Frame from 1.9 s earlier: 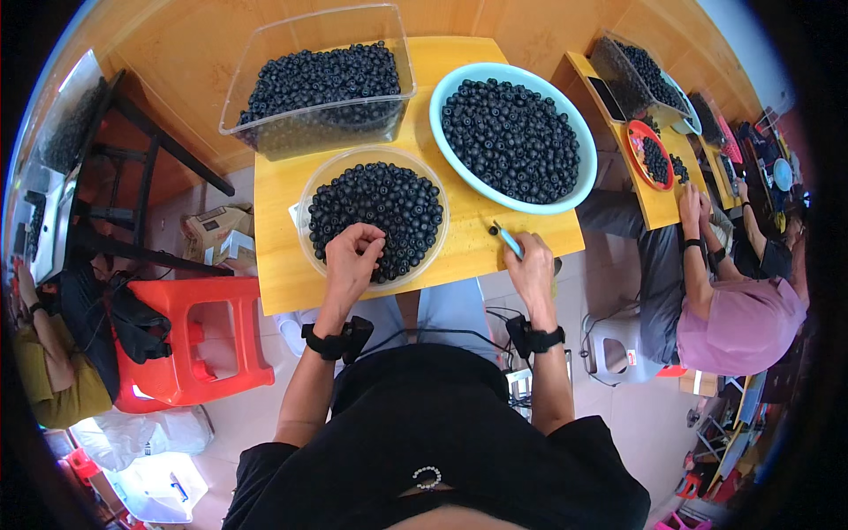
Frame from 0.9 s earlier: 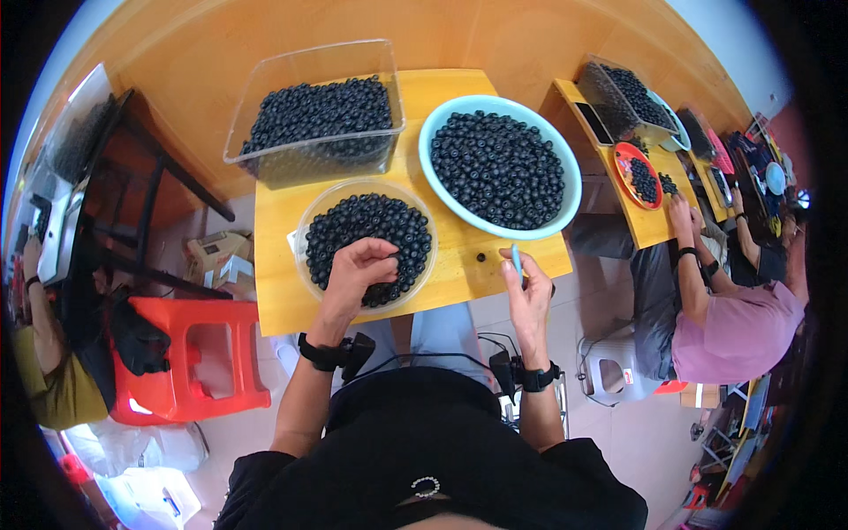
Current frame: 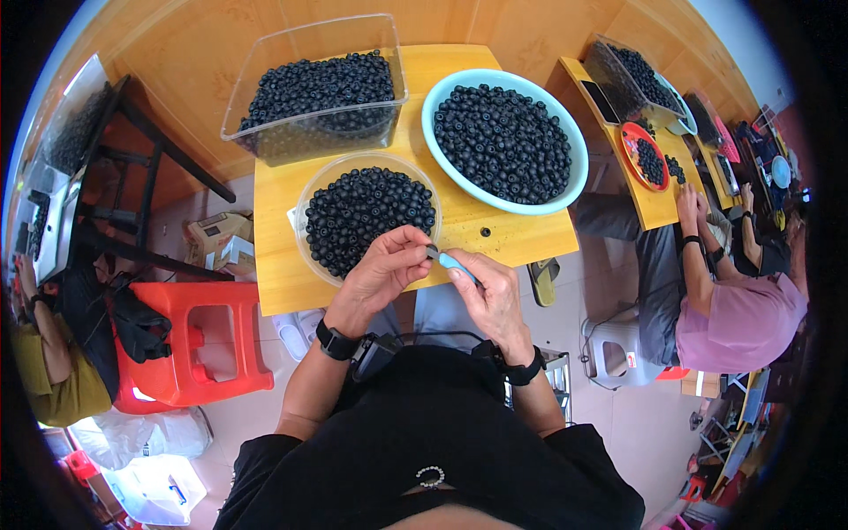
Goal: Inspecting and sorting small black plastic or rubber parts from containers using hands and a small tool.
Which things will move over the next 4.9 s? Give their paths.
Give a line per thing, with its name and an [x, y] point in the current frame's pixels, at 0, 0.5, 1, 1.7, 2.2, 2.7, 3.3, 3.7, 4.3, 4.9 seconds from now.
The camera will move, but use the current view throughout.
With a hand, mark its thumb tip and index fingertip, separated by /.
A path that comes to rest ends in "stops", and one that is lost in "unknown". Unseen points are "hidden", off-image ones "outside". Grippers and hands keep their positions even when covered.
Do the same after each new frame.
small blue-handled knife: [452, 262] [483, 250] [456, 266] [475, 255] [458, 277] [514, 124] [486, 228] [485, 239] [467, 248] [454, 235]
small black bead: [432, 249] [436, 254] [437, 252] [437, 267] [438, 279] [487, 123] hidden hidden hidden hidden
small black bead: hidden hidden hidden hidden hidden hidden hidden hidden [387, 234] [421, 249]
left hand: [419, 249]/[423, 241] [423, 254]/[429, 242] [425, 253]/[431, 242] [427, 263]/[428, 256] [433, 274]/[434, 272] [364, 244]/[365, 239] [420, 230]/[428, 199] [383, 252]/[389, 240] [391, 243]/[394, 228] [419, 257]/[425, 241]
right hand: [454, 269]/[452, 255] [487, 261]/[485, 251] [455, 276]/[456, 259] [480, 264]/[479, 256] [440, 287]/[442, 268] [492, 137]/[494, 124] [472, 233]/[469, 229] [471, 245]/[470, 242] [456, 254]/[455, 253] [429, 250]/[430, 252]

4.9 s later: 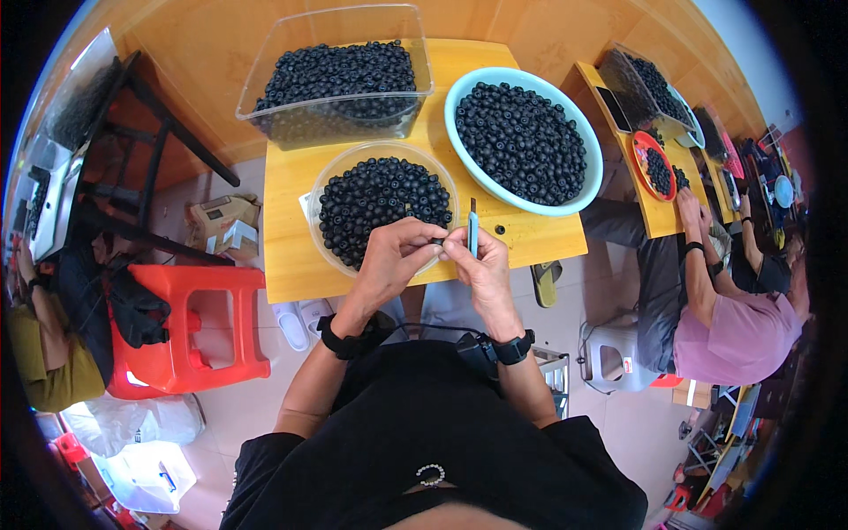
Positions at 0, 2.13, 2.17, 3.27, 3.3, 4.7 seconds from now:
small blue-handled knife: [473, 231] [490, 273] [488, 273] [554, 154] [547, 165] [446, 258]
small black bead: [439, 242] [465, 275] [465, 278] hidden hidden hidden
left hand: [437, 250]/[443, 235] [458, 274]/[456, 261] [457, 278]/[456, 263] [388, 241]/[387, 230] [390, 244]/[389, 230] [414, 239]/[423, 228]
right hand: [448, 244]/[448, 246] [467, 281]/[472, 263] [465, 285]/[469, 268] [528, 159]/[531, 149] [523, 170]/[526, 159] [446, 265]/[445, 253]

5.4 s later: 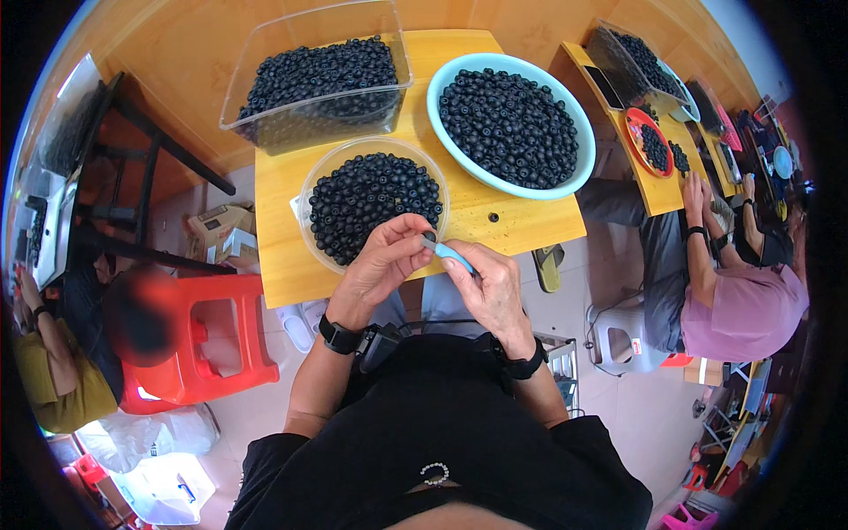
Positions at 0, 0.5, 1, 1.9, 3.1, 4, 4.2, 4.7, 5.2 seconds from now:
small blue-handled knife: [448, 253] [465, 251] [498, 239] [579, 160] [488, 239] [456, 253] [459, 253] [496, 240] [478, 241]
small black bead: [429, 237] [445, 238] [443, 248] hidden hidden hidden hidden hidden hidden
small black bead: hidden hidden hidden hidden [411, 228] [438, 238] [439, 240] [449, 252] [448, 257]
left hand: [420, 239]/[425, 224] [435, 239]/[437, 230] [436, 249]/[434, 241] [383, 230]/[383, 224] [403, 225]/[412, 219] [426, 240]/[432, 228] [429, 241]/[432, 231] [441, 252]/[440, 244] [444, 260]/[440, 251]
right hand: [446, 261]/[449, 247] [463, 258]/[465, 245] [497, 248]/[500, 238] [556, 168]/[559, 162] [479, 247]/[481, 237] [456, 262]/[457, 250] [458, 262]/[460, 250] [496, 247]/[497, 241] [454, 257]/[454, 254]

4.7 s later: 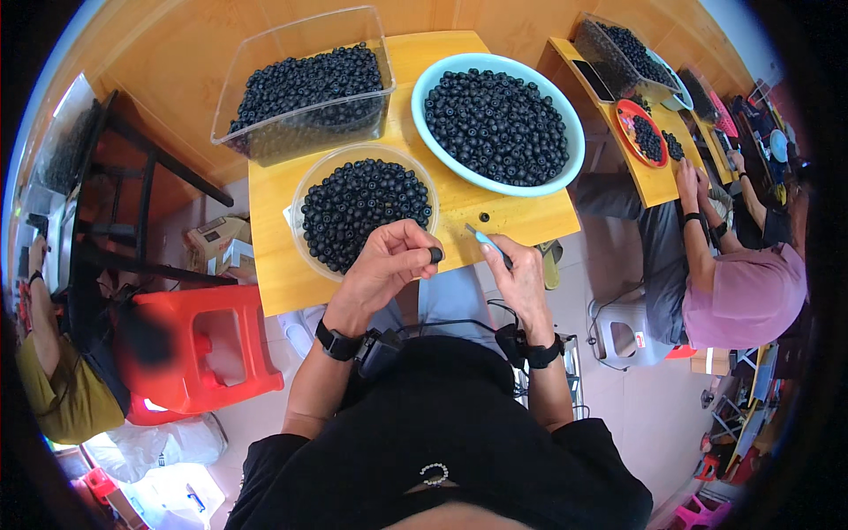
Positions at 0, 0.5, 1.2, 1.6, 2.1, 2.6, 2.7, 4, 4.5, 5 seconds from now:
small blue-handled knife: [485, 240] [464, 242] [544, 172] [571, 138] [497, 229] [473, 249] [455, 253] [481, 244] [470, 248] [502, 193]
small black bead: hidden hidden hidden hidden hidden [403, 226] [411, 230] [439, 253] [445, 271] [475, 201]
left hand: [427, 255]/[425, 247] [432, 263]/[428, 254] [409, 245]/[416, 236] [351, 230]/[353, 221] [386, 239]/[394, 226] [393, 227]/[399, 215] [399, 231]/[405, 218] [428, 253]/[432, 243] [436, 267]/[433, 258] [395, 243]/[400, 235]
right hand: [485, 247]/[486, 242] [440, 259]/[441, 256] [524, 182]/[524, 179] [552, 142]/[558, 131] [482, 233]/[482, 229] [465, 254]/[467, 246] [452, 259]/[453, 248] [481, 252]/[479, 246] [450, 266]/[448, 260] [471, 210]/[477, 199]

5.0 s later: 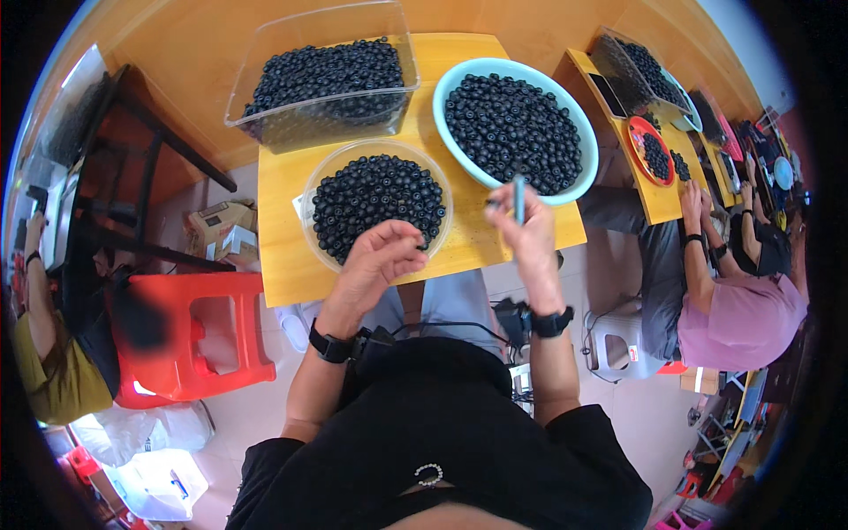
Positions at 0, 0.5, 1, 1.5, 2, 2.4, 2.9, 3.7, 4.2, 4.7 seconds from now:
small blue-handled knife: [518, 199] [511, 217] [490, 241] [459, 256] [467, 260] [496, 248] [480, 253] [584, 109] [520, 230] [474, 250]
small black bead: hidden hidden hidden [440, 240] [447, 246] [449, 256] [453, 270] hidden hidden hidden
left hand: [409, 240]/[414, 232] [407, 244]/[406, 233] [416, 242]/[416, 232] [426, 241]/[434, 229] [434, 246]/[439, 237] [439, 257]/[442, 251] [448, 271]/[444, 257] [366, 226]/[368, 219] [382, 253]/[387, 238] [392, 235]/[398, 222]
right hand: [487, 213]/[493, 203] [490, 225]/[492, 218] [477, 250]/[477, 244] [460, 263]/[460, 254] [466, 266]/[468, 257] [497, 256]/[498, 251] [460, 268]/[458, 264] [557, 116]/[563, 105] [503, 236]/[502, 232] [466, 257]/[467, 247]

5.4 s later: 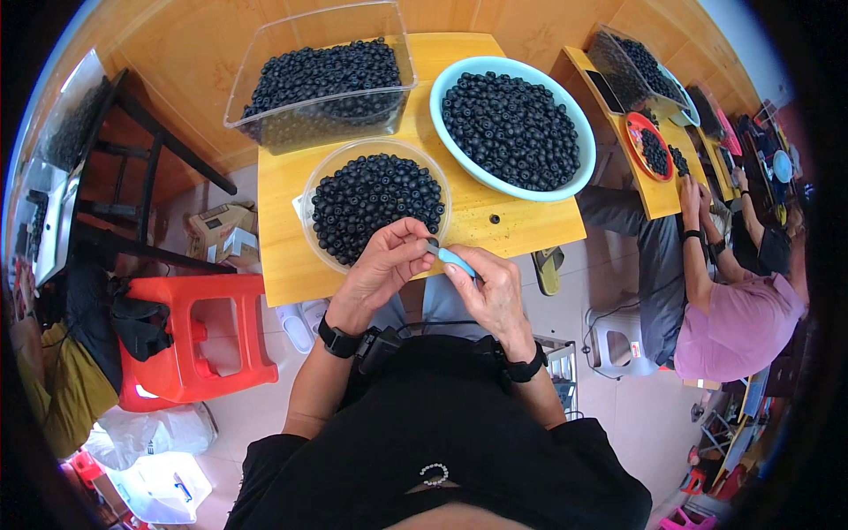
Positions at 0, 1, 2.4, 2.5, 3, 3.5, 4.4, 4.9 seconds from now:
small blue-handled knife: [450, 258] [482, 255] [516, 222] [513, 227] [533, 237] [468, 257] [473, 259] [494, 247]
small black bead: hidden hidden hidden hidden [403, 218] [440, 240] [454, 247] [445, 257]
left hand: [422, 242]/[425, 232] [438, 251]/[434, 246] [395, 227]/[395, 216] [397, 228]/[399, 218] [403, 223]/[400, 214] [431, 244]/[437, 227] [442, 247]/[443, 240] [436, 260]/[437, 254]
right hand: [448, 266]/[450, 255] [464, 263]/[468, 244] [500, 222]/[499, 219] [495, 230]/[493, 228] [517, 239]/[516, 236] [465, 264]/[467, 254] [468, 267]/[470, 257] [492, 251]/[492, 246]

